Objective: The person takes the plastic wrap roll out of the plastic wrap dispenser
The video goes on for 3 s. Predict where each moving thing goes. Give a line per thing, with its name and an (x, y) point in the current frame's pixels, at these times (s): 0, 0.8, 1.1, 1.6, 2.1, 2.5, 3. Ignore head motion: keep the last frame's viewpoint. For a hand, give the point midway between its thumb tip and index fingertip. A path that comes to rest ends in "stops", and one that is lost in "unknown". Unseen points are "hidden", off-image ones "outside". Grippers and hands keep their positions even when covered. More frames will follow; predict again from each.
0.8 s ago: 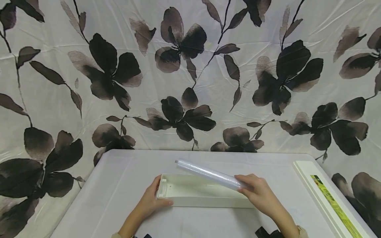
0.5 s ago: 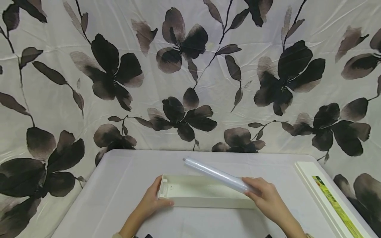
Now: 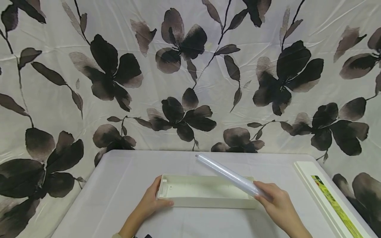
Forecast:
clear plastic wrap roll: (233, 177) (254, 184) (260, 183) (268, 184) (278, 185) (286, 188) (294, 193)
right hand: (248, 189) (267, 199) (271, 200) (278, 202) (285, 204) (293, 206) (300, 211)

